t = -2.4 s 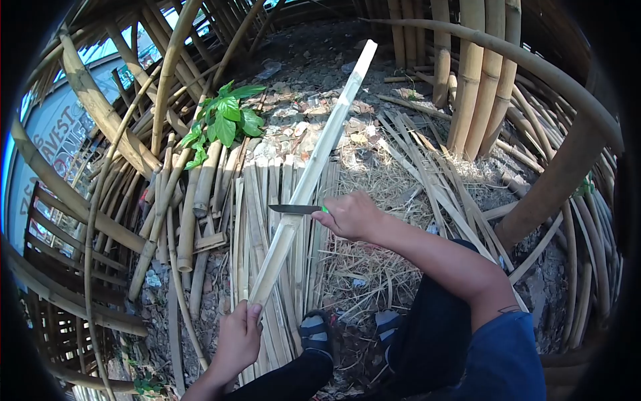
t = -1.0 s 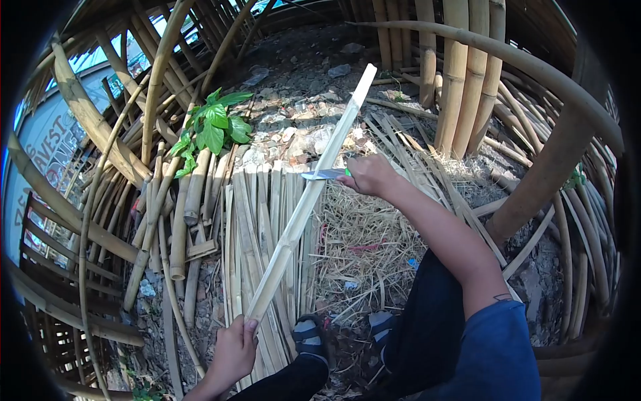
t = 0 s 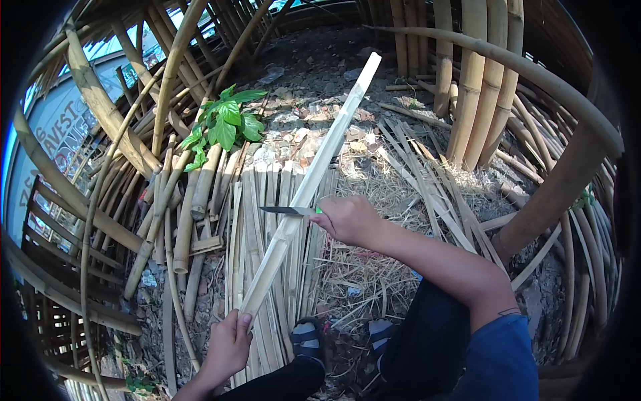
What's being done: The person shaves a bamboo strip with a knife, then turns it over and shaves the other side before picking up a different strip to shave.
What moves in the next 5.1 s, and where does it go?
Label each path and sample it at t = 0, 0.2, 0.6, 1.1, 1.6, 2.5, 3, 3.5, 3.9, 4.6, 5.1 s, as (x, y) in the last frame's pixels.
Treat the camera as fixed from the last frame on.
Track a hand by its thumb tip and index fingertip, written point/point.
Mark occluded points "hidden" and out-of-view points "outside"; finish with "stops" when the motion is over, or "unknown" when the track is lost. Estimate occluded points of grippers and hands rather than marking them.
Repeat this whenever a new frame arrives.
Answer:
long pale bamboo strip: (299, 204) (300, 211) (310, 218) (315, 231) (302, 198) (306, 211) (309, 199) (307, 205) (309, 207) (310, 203) (318, 200)
knife with green handle: (307, 212) (329, 172) (348, 169) (390, 141) (303, 218) (362, 154) (318, 215) (327, 208) (355, 154) (313, 236) (326, 213)
left hand: (248, 314)/(244, 333) (249, 318)/(244, 334) (255, 320)/(249, 335) (252, 334)/(245, 347) (245, 312)/(250, 331) (248, 321)/(249, 341) (248, 315)/(254, 335) (248, 316)/(254, 336) (244, 316)/(254, 338) (246, 312)/(256, 337) (244, 317)/(255, 342)
right hand: (310, 219)/(331, 216) (331, 179)/(349, 186) (347, 173)/(365, 175) (394, 144)/(407, 155) (309, 220)/(330, 219) (357, 162)/(376, 170) (318, 225)/(341, 216) (326, 213)/(352, 201) (360, 167)/(371, 175) (316, 234)/(344, 221) (330, 220)/(350, 216)

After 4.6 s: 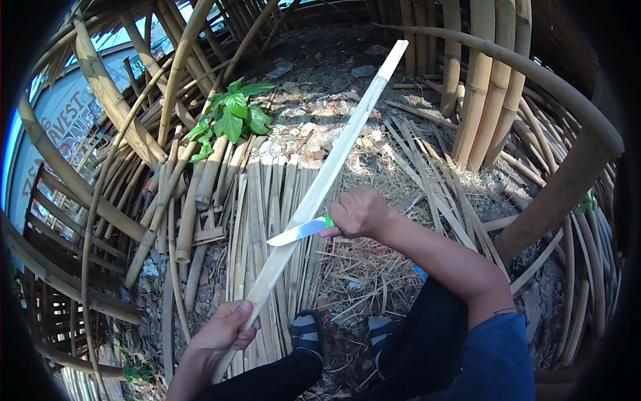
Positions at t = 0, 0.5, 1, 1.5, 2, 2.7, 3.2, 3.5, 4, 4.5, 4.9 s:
long pale bamboo strip: (316, 193) (323, 191) (324, 206) (320, 205) (323, 215) (313, 209) (318, 211) (322, 216) (323, 219) (317, 214) (314, 215)
knife with green handle: (317, 226) (331, 203) (403, 133) (355, 175) (391, 141) (365, 169) (376, 150) (384, 143) (389, 145) (400, 137) (397, 122)
left hand: (247, 299)/(256, 326) (245, 305)/(255, 330) (246, 316)/(253, 339) (249, 312)/(252, 332) (251, 318)/(253, 337) (246, 316)/(250, 335) (247, 319)/(251, 338) (251, 316)/(255, 335) (250, 321)/(254, 339) (240, 324)/(248, 345) (241, 325)/(248, 348)
right hand: (320, 224)/(348, 212) (335, 210)/(355, 207) (403, 139)/(417, 150) (357, 182)/(373, 183) (398, 150)/(408, 156) (363, 176)/(382, 174) (380, 159)/(393, 165) (386, 150)/(399, 159) (389, 152)/(404, 156) (394, 147)/(407, 155) (397, 132)/(406, 144)

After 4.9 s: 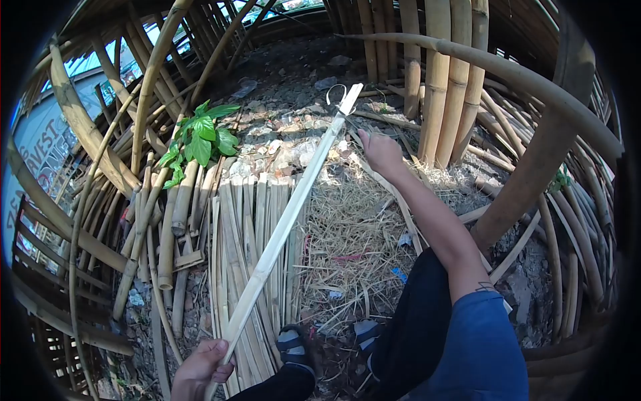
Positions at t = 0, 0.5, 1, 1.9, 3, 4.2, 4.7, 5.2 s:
long pale bamboo strip: (281, 230) (288, 224) (286, 235) (289, 228) (290, 222) (269, 230) (265, 235) (262, 232)
knife with green handle: (356, 130) (327, 192) (360, 151) (338, 162) (300, 212) (271, 253) (283, 233) (297, 215)
left hand: (225, 342)/(236, 364) (227, 338)/(237, 359) (225, 344)/(233, 361) (231, 338)/(235, 353) (228, 331)/(225, 347) (223, 320)/(218, 336) stops
right hand: (356, 140)/(367, 151) (338, 179)/(352, 181) (355, 160)/(371, 164) (339, 170)/(354, 175) (305, 206)/(326, 218) (273, 262)/(294, 259) (280, 241)/(304, 230) (294, 223)/(319, 212)

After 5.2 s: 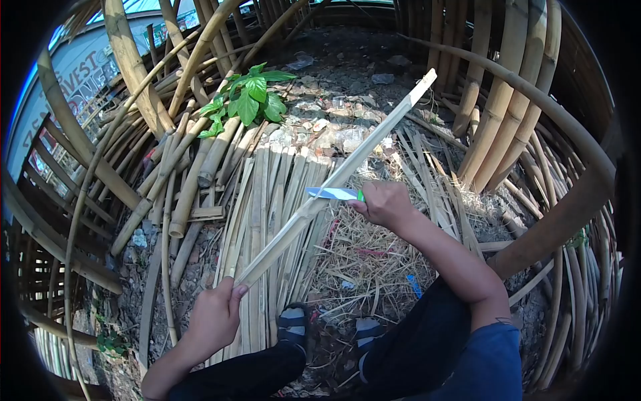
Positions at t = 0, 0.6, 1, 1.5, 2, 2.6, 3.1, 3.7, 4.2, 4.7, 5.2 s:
long pale bamboo strip: (316, 203) (314, 203) (316, 204) (319, 210) (325, 209) (321, 207) (292, 198) (295, 190) (312, 203) (312, 209) (319, 230)
knife with green handle: (351, 195) (365, 164) (355, 177) (415, 140) (323, 218) (325, 211) (410, 133) (392, 149) (376, 165) (389, 167) (438, 139)
left hand: (243, 287)/(232, 299) (238, 290)/(228, 302) (235, 296)/(225, 309) (229, 301)/(218, 315) (243, 293)/(234, 311) (244, 289)/(234, 308) (221, 296)/(217, 312) (222, 283)/(229, 300) (226, 300)/(227, 316) (226, 302)/(226, 319) (226, 314)/(221, 330)
right hand: (347, 202)/(372, 199) (369, 172)/(379, 188) (351, 183)/(370, 191) (414, 140)/(419, 158) (328, 218)/(341, 226) (322, 218)/(343, 213) (386, 158)/(397, 172) (392, 152)/(397, 172) (375, 173)/(391, 179) (387, 172)/(404, 173) (439, 142)/(441, 158)

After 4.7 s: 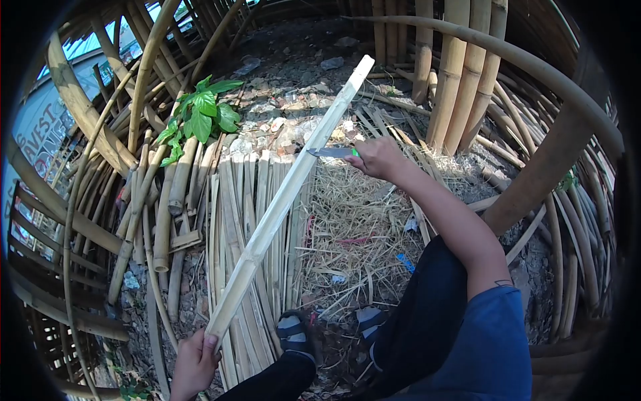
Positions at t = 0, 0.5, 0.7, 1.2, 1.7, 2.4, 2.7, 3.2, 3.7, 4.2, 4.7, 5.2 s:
long pale bamboo strip: (273, 217) (287, 236) (287, 236) (282, 227) (284, 220) (287, 221) (288, 220) (291, 221) (269, 280) (280, 286) (269, 276) (243, 245)
knife with green handle: (347, 152) (394, 111) (376, 125) (321, 177) (322, 176) (362, 141) (358, 138) (386, 131) (388, 188) (320, 230) (305, 211) (255, 194)
left hand: (212, 331)/(217, 347) (216, 342)/(217, 358) (221, 337)/(223, 351) (216, 332)/(218, 350) (216, 330)/(218, 346) (214, 335)/(216, 351) (213, 332)/(216, 350) (216, 336)/(222, 352) (210, 364)/(213, 379) (215, 388)/(217, 394) (212, 391)/outside (251, 258)/(245, 253)
right hand: (345, 158)/(364, 154) (395, 113)/(402, 129) (380, 124)/(388, 144) (324, 177)/(340, 184) (322, 178)/(336, 186) (353, 149)/(366, 160) (362, 141)/(373, 150) (390, 133)/(397, 152) (383, 191)/(388, 196) (312, 233)/(315, 245) (295, 217)/(298, 227) (247, 204)/(261, 219)

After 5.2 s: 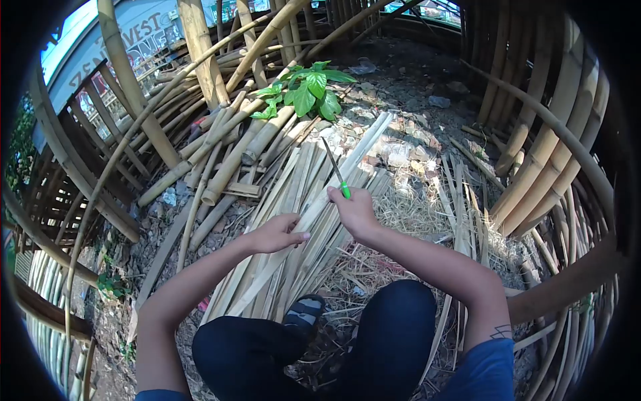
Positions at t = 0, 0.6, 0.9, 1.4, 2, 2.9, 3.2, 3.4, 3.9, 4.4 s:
long pale bamboo strip: (309, 218) (319, 216) (329, 217) (332, 224) (313, 234) (309, 245) (316, 250) (306, 230) (285, 224) (285, 207)
knife with green handle: (342, 181) (358, 203) (345, 222) (357, 218) (381, 206) (432, 173) (458, 181) (425, 179) (485, 244) (435, 389)
left hand: (309, 231)/(303, 225) (312, 233)/(306, 240) (318, 239)/(312, 248) (326, 237)/(314, 253) (307, 247)/(299, 262) (292, 258)/(280, 271) (292, 263)/(277, 270) (291, 246)/(278, 256) (280, 237)/(267, 250) (275, 229)/(264, 243)
right hand: (331, 186)/(335, 204) (355, 213)/(369, 220) (344, 229)/(363, 228) (352, 226)/(380, 225) (379, 212)/(398, 216) (428, 178)/(439, 195) (460, 180)/(458, 199) (414, 188)/(431, 199) (477, 247)/(481, 248) (437, 393)/(438, 398)

